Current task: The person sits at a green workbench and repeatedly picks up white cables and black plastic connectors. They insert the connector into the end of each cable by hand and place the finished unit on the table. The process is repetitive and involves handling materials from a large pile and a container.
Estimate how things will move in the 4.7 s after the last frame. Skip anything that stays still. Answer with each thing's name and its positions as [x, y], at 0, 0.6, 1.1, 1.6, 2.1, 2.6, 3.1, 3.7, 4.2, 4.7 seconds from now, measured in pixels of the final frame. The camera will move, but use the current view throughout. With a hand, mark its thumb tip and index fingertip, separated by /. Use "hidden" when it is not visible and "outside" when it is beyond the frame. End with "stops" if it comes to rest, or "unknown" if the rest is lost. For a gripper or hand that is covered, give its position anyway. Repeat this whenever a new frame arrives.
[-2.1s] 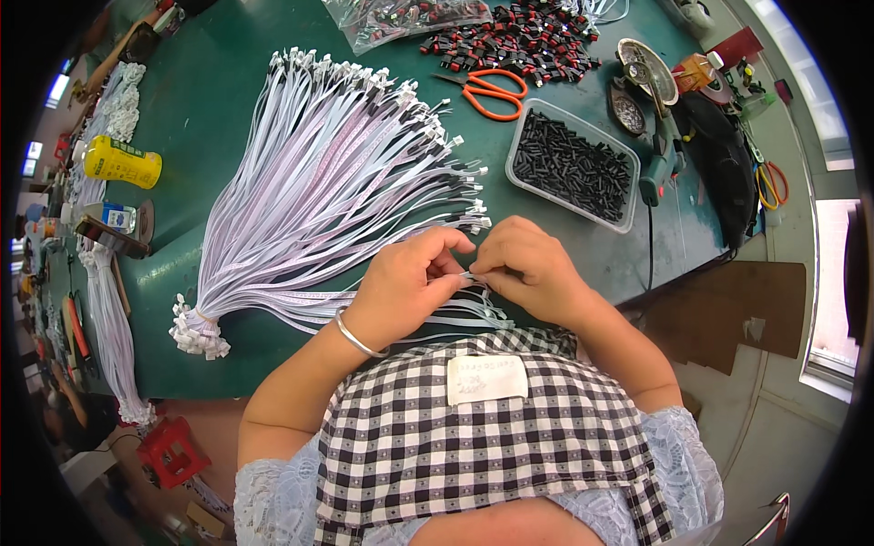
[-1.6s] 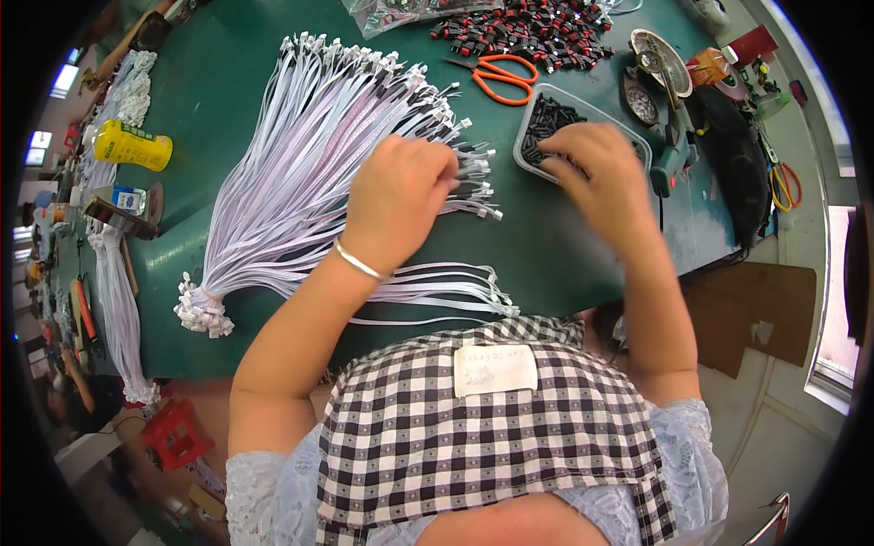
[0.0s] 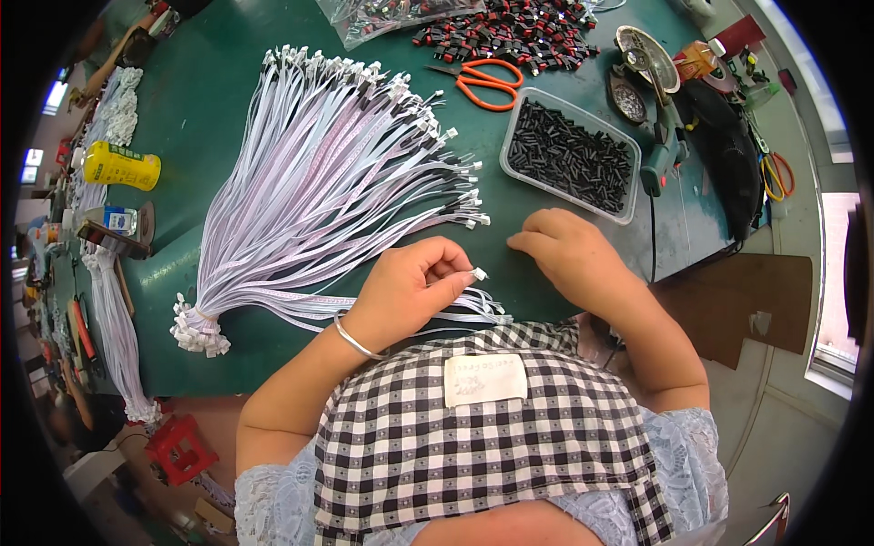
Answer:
white ribbon cable: [341, 299] [336, 299] [338, 299] [337, 298] [337, 297] [336, 295] [335, 296] [329, 297] [326, 295] [325, 273]
small black connector sleeve: hidden hidden [490, 253] [480, 258] [484, 252] [476, 253] [472, 255] [464, 254] hidden hidden
right hand: [532, 258]/[510, 240] [498, 292]/[474, 277] [499, 258]/[493, 243] [488, 258]/[485, 246] [488, 254]/[487, 238] [479, 256]/[483, 239] [476, 256]/[484, 243] [471, 261]/[475, 246] [469, 274]/[473, 266] [528, 194]/[527, 158]

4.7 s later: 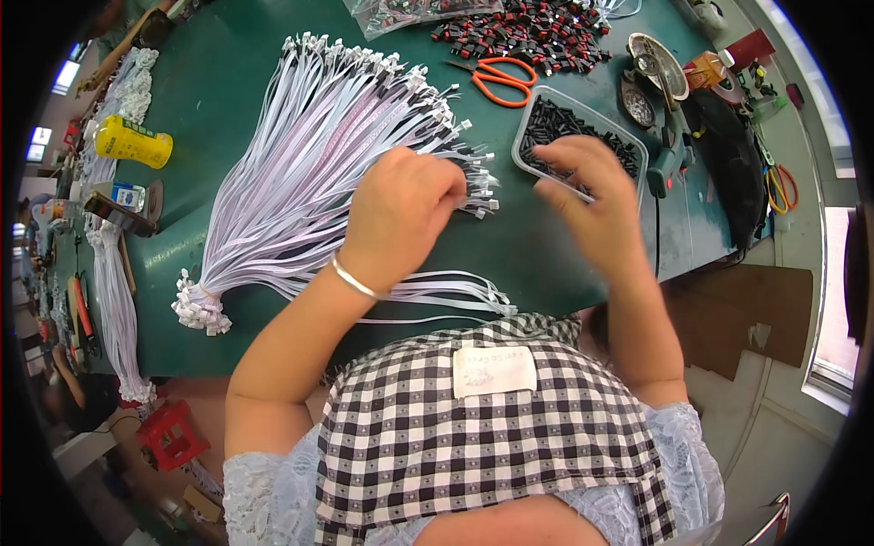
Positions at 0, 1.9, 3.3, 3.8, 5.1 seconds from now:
white ribbon cable: hidden [333, 303] [343, 282] stops
small black connector sleeve: hidden hidden [523, 245] [497, 247] [488, 251]
left hand: [452, 200]/[452, 193] [488, 271]/[505, 237] [469, 260]/[472, 255] [467, 252]/[467, 250] [466, 258]/[465, 253]
right hand: [542, 188]/[542, 153] [498, 235]/[500, 228] [532, 254]/[528, 239] [507, 252]/[505, 239] [497, 261]/[500, 249]

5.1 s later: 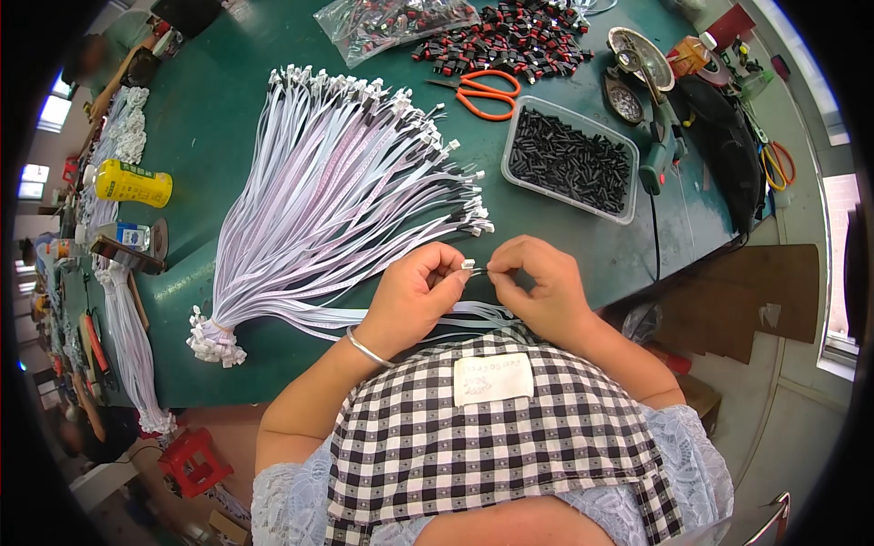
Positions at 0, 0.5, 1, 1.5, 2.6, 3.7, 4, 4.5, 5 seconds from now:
clear plastic tub of black connectors: [569, 160] [569, 160] [569, 160] [569, 160] [566, 141] [563, 158] stops
white ribbon cable: [347, 313] [346, 312] [356, 309] [334, 295] hidden hidden hidden hidden hidden
left hand: [465, 277]/[464, 272] [467, 275]/[467, 269] [478, 281]/[478, 257] [485, 224]/[478, 210] [479, 308]/[470, 291] [501, 290]/[504, 277] [509, 297]/[520, 281] [470, 279]/[472, 275] [469, 284]/[462, 277]
right hand: [496, 277]/[498, 266] [495, 274]/[494, 265] [509, 264]/[504, 258] [520, 210]/[505, 183] [580, 152]/[570, 144] [591, 174]/[593, 168] [578, 235]/[577, 232] [554, 267]/[551, 257] [498, 266]/[497, 255]

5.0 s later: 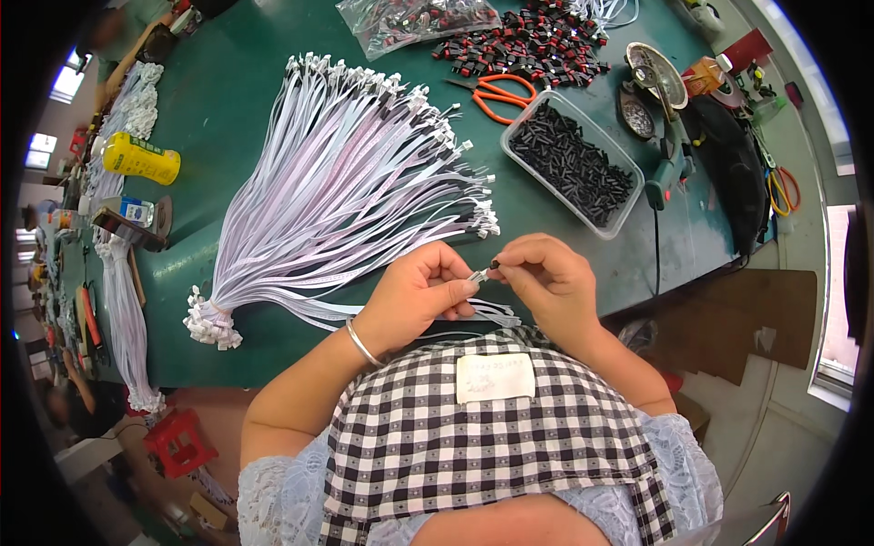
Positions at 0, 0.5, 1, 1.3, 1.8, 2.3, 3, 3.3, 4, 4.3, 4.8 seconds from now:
bundle of white ribbon cables: [335, 188] [335, 188] [335, 188] [335, 188] [335, 188] [335, 188] [335, 188] [329, 191] [314, 176] [321, 181] [321, 181]
white ribbon cable: [347, 308] [346, 307] [347, 307] [346, 306] [347, 306] [346, 308] [344, 303] [336, 279] hidden hidden hidden
small black connector sleeve: [494, 265] [491, 266] [491, 270] [483, 274] [482, 278] hidden hidden hidden hidden hidden hidden
left hand: [472, 286]/[465, 278] [472, 283]/[464, 278] [474, 284]/[466, 278] [473, 286]/[468, 279] [475, 290]/[469, 283] [474, 302]/[475, 277] [453, 279]/[465, 250] [420, 271]/[429, 252] [379, 197]/[384, 192] [438, 276]/[446, 261] [479, 287]/[485, 279]
right hand: [502, 269]/[502, 259] [498, 273]/[500, 264] [499, 275]/[496, 263] [494, 277]/[489, 267] [494, 278]/[490, 268] [494, 288]/[489, 283] [490, 279]/[482, 264] [599, 196]/[595, 175] [598, 162]/[595, 153] [604, 172]/[594, 158] [550, 274]/[534, 251]

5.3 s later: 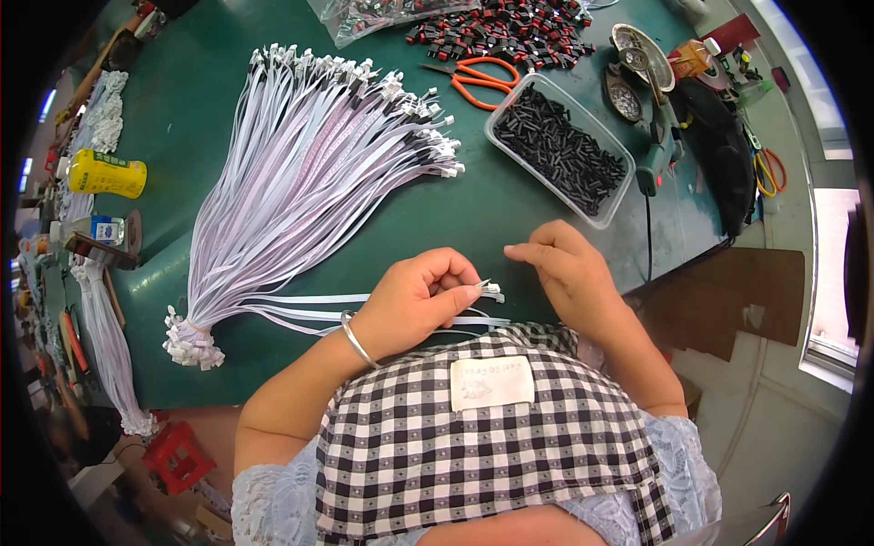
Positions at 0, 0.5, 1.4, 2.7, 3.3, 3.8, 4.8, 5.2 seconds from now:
white ribbon cable: [339, 298] [338, 298] [339, 297] [320, 302] [326, 297] [325, 283] [345, 271] [345, 271]
small black connector sleeve: hidden [501, 267] [483, 274] hidden hidden hidden [455, 210] [455, 210]
left hand: [475, 293]/[472, 288] [470, 293]/[463, 288] [466, 291]/[463, 284] [472, 283]/[471, 242] [470, 268]/[478, 231] [447, 207]/[450, 199] [452, 292]/[454, 277] [465, 266]/[472, 251]
right hand: [541, 267]/[515, 252] [513, 271]/[506, 259] [494, 278]/[488, 269] [497, 281]/[492, 275] [490, 266]/[486, 251] [548, 192]/[540, 166] [579, 151]/[585, 145] [587, 146]/[595, 139]

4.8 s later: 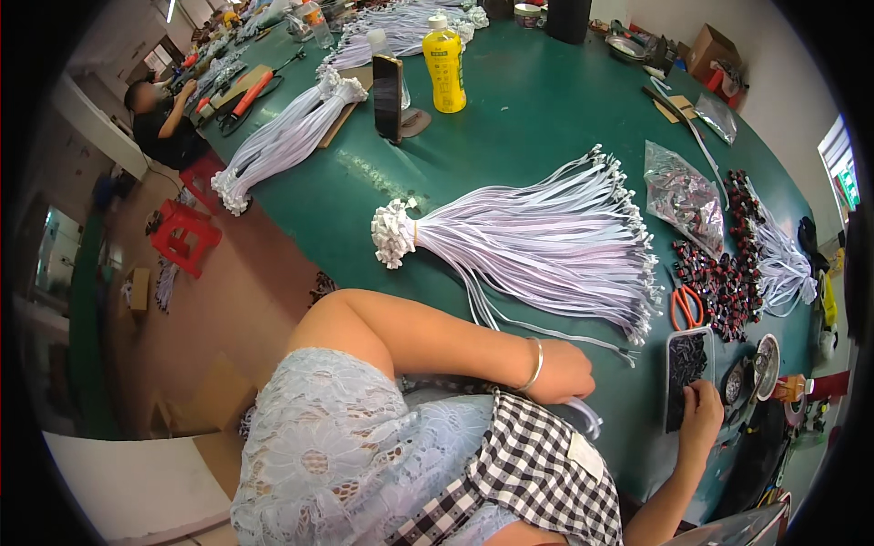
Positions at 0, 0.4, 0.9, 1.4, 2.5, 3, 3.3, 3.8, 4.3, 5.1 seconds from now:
white ribbon cable: [489, 324] [491, 322] [514, 333] [510, 327] [502, 331] [499, 333] stops
left hand: [562, 400]/[571, 394] [585, 393]/[599, 389] [599, 406]/[608, 396] [620, 400]/[619, 392] [597, 393]/[599, 390] [608, 396]/[604, 391] [610, 398]/[603, 394] [612, 392]/[606, 388] [608, 402]/[599, 393] [605, 398]/[601, 390]
right hand: [689, 391]/[694, 390] [696, 391]/[703, 390] [629, 443]/[638, 441] [626, 423]/[630, 421] [620, 399]/[625, 393] [624, 411]/[626, 407] [617, 405]/[622, 404] stops

